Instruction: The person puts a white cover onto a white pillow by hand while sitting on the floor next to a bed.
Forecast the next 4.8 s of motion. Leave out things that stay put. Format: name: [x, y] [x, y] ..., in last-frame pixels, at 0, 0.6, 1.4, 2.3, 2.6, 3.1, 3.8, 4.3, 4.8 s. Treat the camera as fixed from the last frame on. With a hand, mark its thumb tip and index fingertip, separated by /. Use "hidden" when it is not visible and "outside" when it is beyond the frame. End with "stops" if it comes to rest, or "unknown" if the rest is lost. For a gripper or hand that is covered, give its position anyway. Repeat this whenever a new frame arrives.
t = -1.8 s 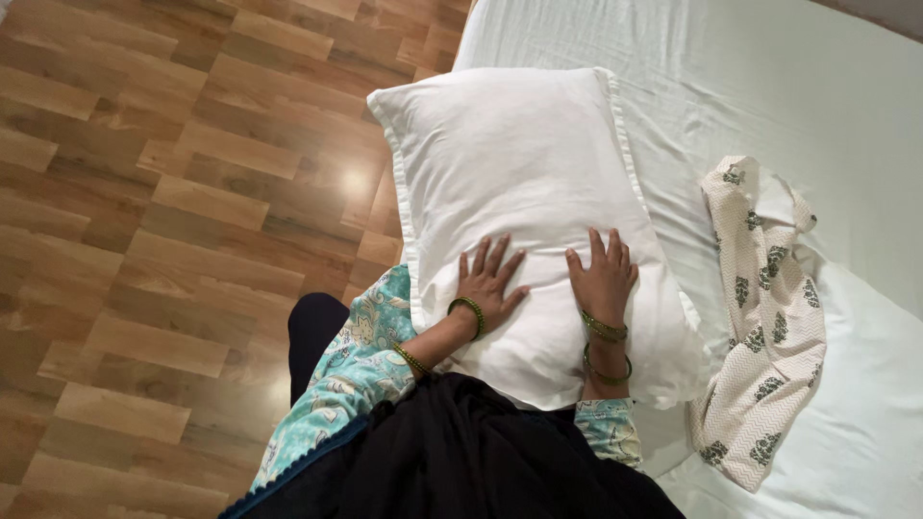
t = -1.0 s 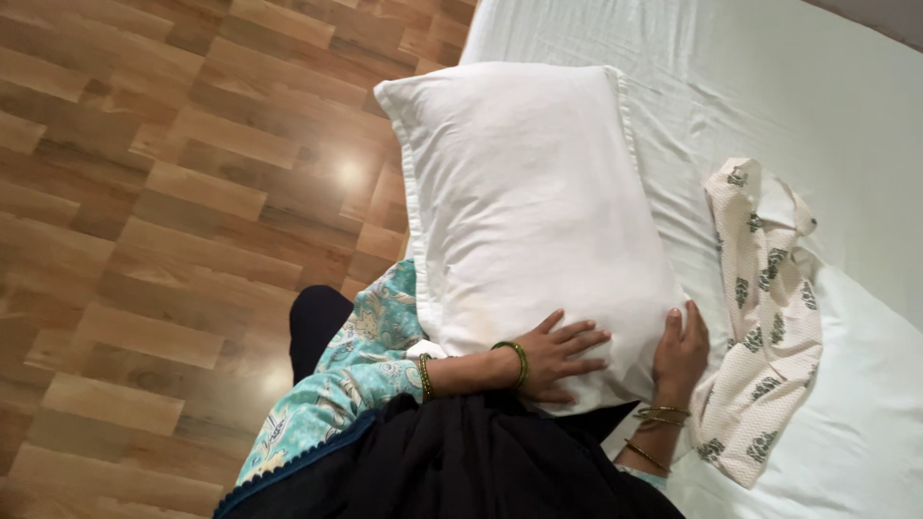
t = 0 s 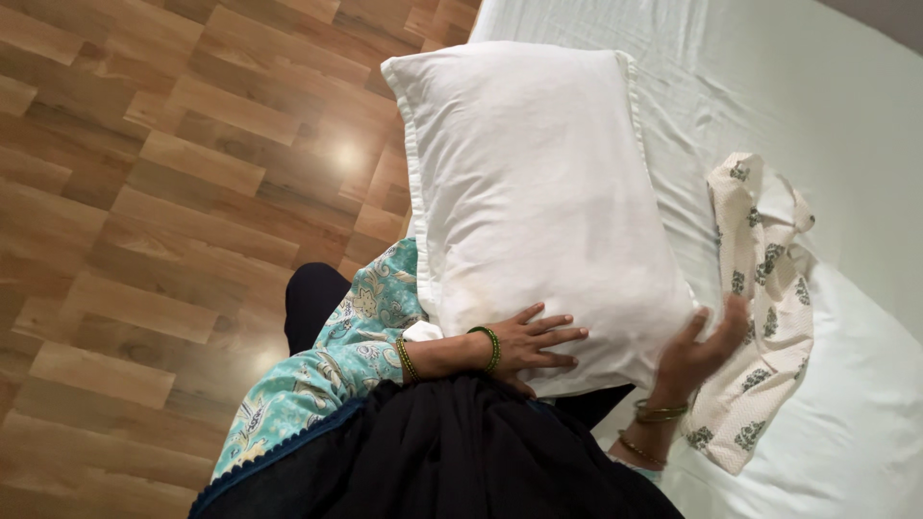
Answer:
pillow in white cover: [537, 213] [522, 210] [541, 209] [535, 211] [540, 209] [548, 210] [547, 176] [549, 199] [537, 219]
left hand: [526, 399]/[574, 364] [525, 396]/[565, 361] [480, 297]/[488, 257] [457, 269]/[455, 238] [436, 206]/[412, 199] [461, 171]/[456, 184] [565, 159]/[563, 143] [565, 218]/[575, 224] [461, 236]/[475, 239]
right hand: [707, 307]/[727, 294] [633, 289]/[656, 275] [615, 265]/[637, 245] [598, 267]/[600, 258] [661, 307]/[661, 295] [649, 315]/[648, 303] outside [675, 346]/[719, 312] [630, 268]/[644, 257]

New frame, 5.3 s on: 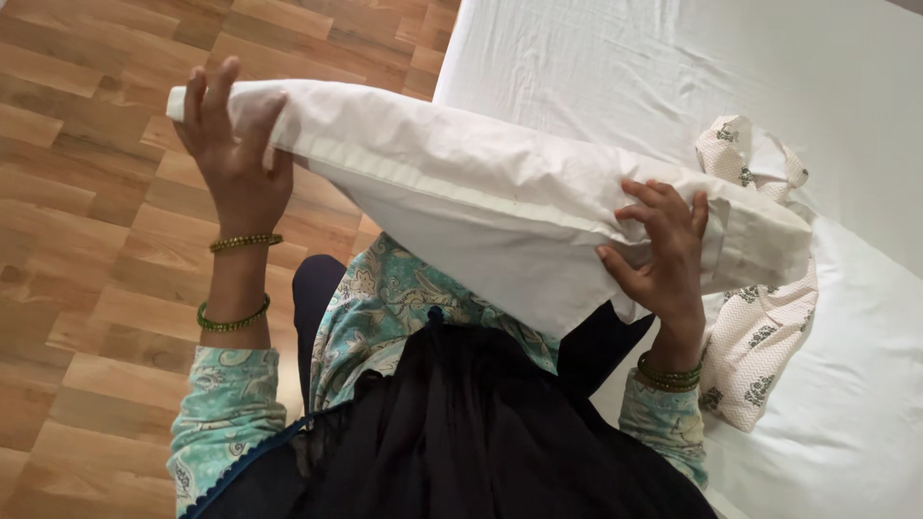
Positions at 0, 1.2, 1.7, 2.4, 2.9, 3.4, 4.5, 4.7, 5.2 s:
pillow in white cover: [490, 195] [479, 214] [493, 216] [471, 187] [593, 144] [555, 190] [533, 179] [538, 183] [533, 187]
left hand: [275, 129]/[278, 104] [422, 203]/[426, 189] [511, 227]/[513, 215] [486, 254]/[470, 227] [566, 184]/[563, 116] [451, 226]/[453, 199] [463, 217]/[456, 211] [485, 193]/[474, 205] [422, 159]/[434, 146]
right hand: [596, 247]/[619, 217] [515, 240]/[534, 205] [567, 251]/[568, 226] [594, 225]/[596, 195] [667, 243]/[655, 229] [675, 289]/[705, 281] [600, 228]/[602, 215] [613, 213]/[613, 198] [607, 244]/[596, 230]

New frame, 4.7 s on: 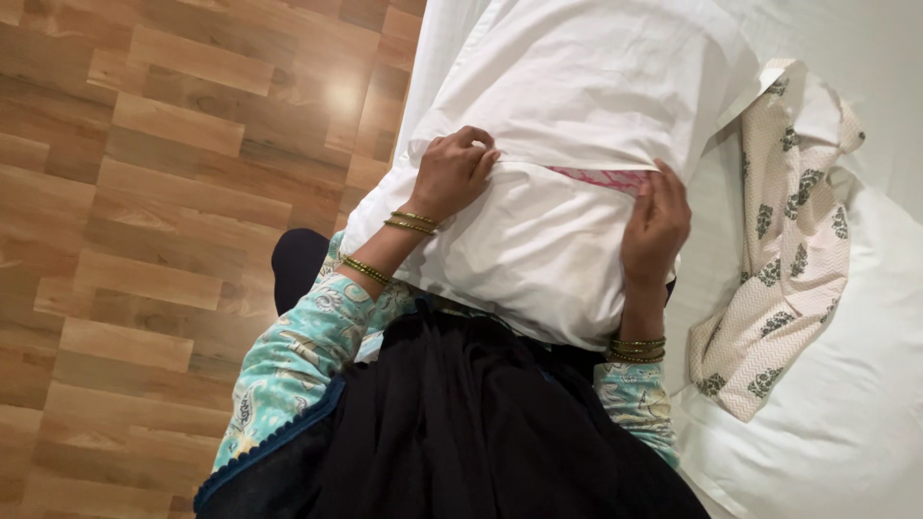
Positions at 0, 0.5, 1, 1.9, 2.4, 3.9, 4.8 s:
pillow in white cover: [562, 144] [556, 151] [537, 154] [540, 158] [541, 154] [551, 156] [555, 152]
left hand: [500, 155]/[487, 168] [427, 111]/[440, 95] [397, 168]/[409, 156] [432, 164]/[438, 150] [405, 126]/[402, 106] [564, 210]/[566, 188] [576, 256]/[588, 251]
right hand: [647, 184]/[649, 165] [639, 221]/[627, 206] [614, 251]/[602, 245] [621, 237]/[610, 227] [620, 241]/[608, 233] [681, 286]/[688, 277] [671, 259]/[680, 255]

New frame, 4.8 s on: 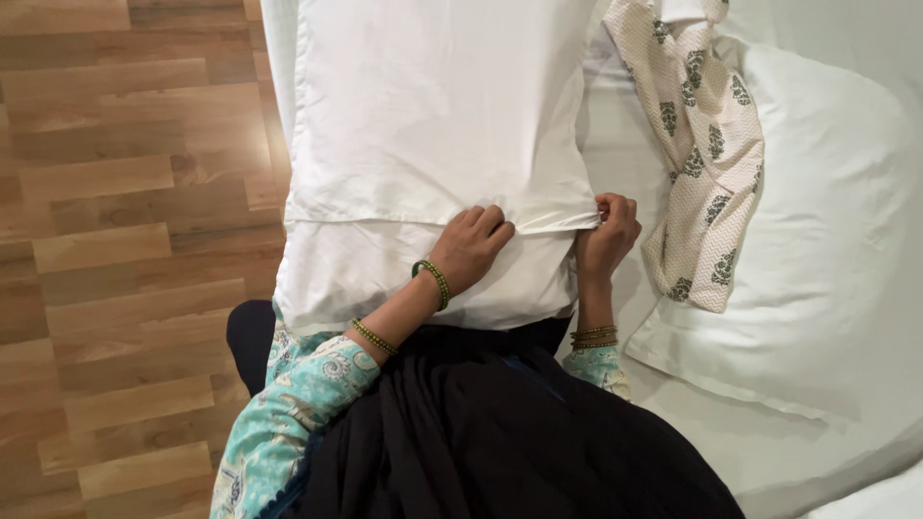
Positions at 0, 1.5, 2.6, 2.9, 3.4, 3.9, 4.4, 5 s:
pillow in white cover: [440, 144] [405, 160] [421, 159] [428, 158] [435, 155] [433, 144] [424, 133] [408, 138]
left hand: [494, 240]/[503, 232] [389, 236]/[386, 233] [313, 246]/[309, 236] [311, 231]/[309, 223] [310, 224]/[307, 222] [308, 228]/[307, 224] [311, 229]/[299, 196] [374, 223]/[371, 214]
right hand: [593, 205]/[599, 199] [447, 228]/[451, 201] [466, 253]/[467, 252] [455, 240]/[458, 238] [374, 229]/[374, 215] [375, 241]/[379, 239] [364, 233]/[370, 231] [520, 214]/[507, 191]

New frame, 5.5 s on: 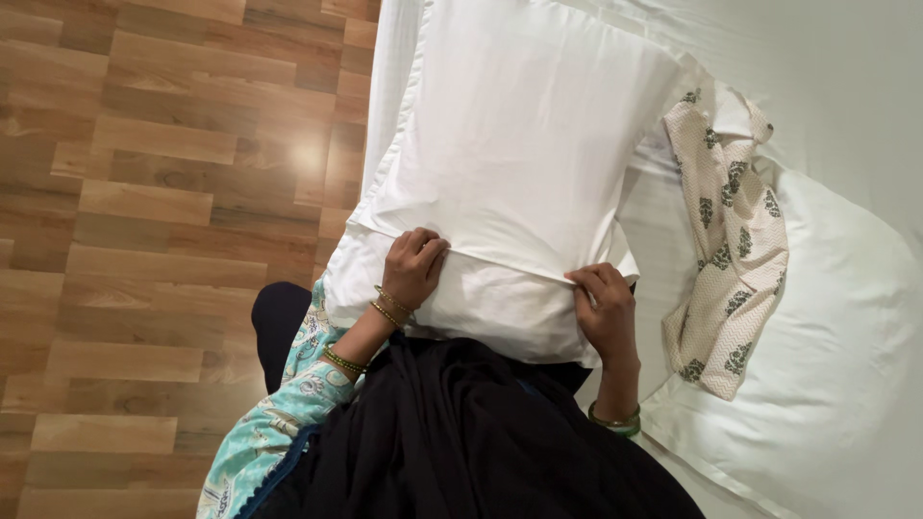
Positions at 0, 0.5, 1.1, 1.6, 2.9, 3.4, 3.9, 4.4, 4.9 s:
pillow in white cover: [498, 173] [501, 172] [511, 181] [526, 182] [516, 184] [505, 178] stops
left hand: [444, 248]/[444, 243] [515, 244]/[513, 244] [516, 250]/[515, 241] [506, 245]/[508, 242] [366, 232]/[364, 225] [391, 220]/[393, 215] [392, 240]/[392, 236] [396, 243]/[395, 240] [391, 236]/[389, 235]
right hand: [579, 285]/[570, 275] [628, 279]/[640, 248] [625, 304]/[618, 294] [566, 261]/[560, 244] [518, 237]/[526, 216] [490, 247]/[492, 244] [485, 261]/[490, 258] [503, 216]/[528, 186] [634, 262]/[637, 244]

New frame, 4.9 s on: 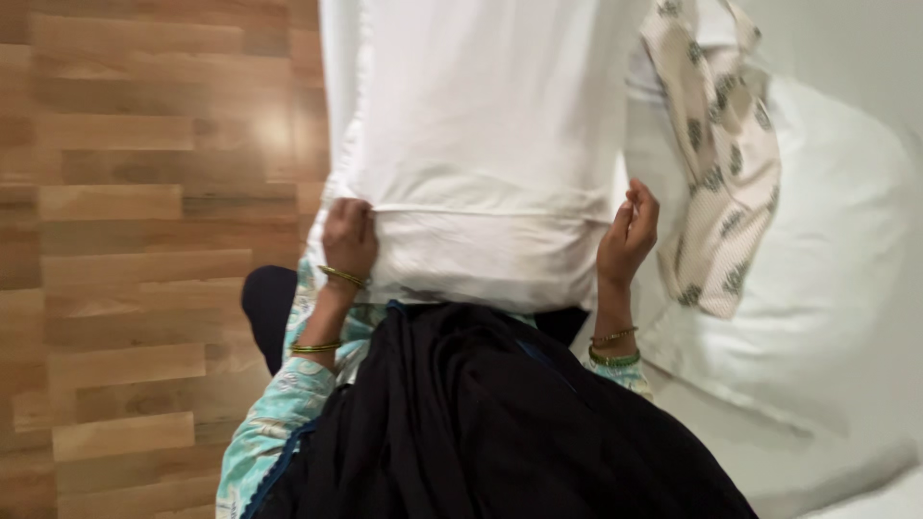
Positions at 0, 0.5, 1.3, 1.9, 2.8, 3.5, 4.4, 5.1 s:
pillow in white cover: [483, 137] [496, 144] [489, 141] [474, 135] [468, 136] [466, 142] [464, 141] [455, 140]
left hand: [369, 210]/[366, 209] [562, 234]/[572, 215] [562, 218]/[560, 210] [560, 230]/[561, 220] [490, 217]/[493, 210] [448, 215]/[445, 205] [447, 206]/[441, 204] [427, 216]/[417, 196]
right hand: [629, 202]/[631, 182] [590, 248]/[591, 232] [612, 230]/[624, 216] [595, 251]/[596, 248] [587, 245]/[584, 240] [503, 215]/[499, 199] [503, 220]/[498, 216] [459, 220]/[452, 216]

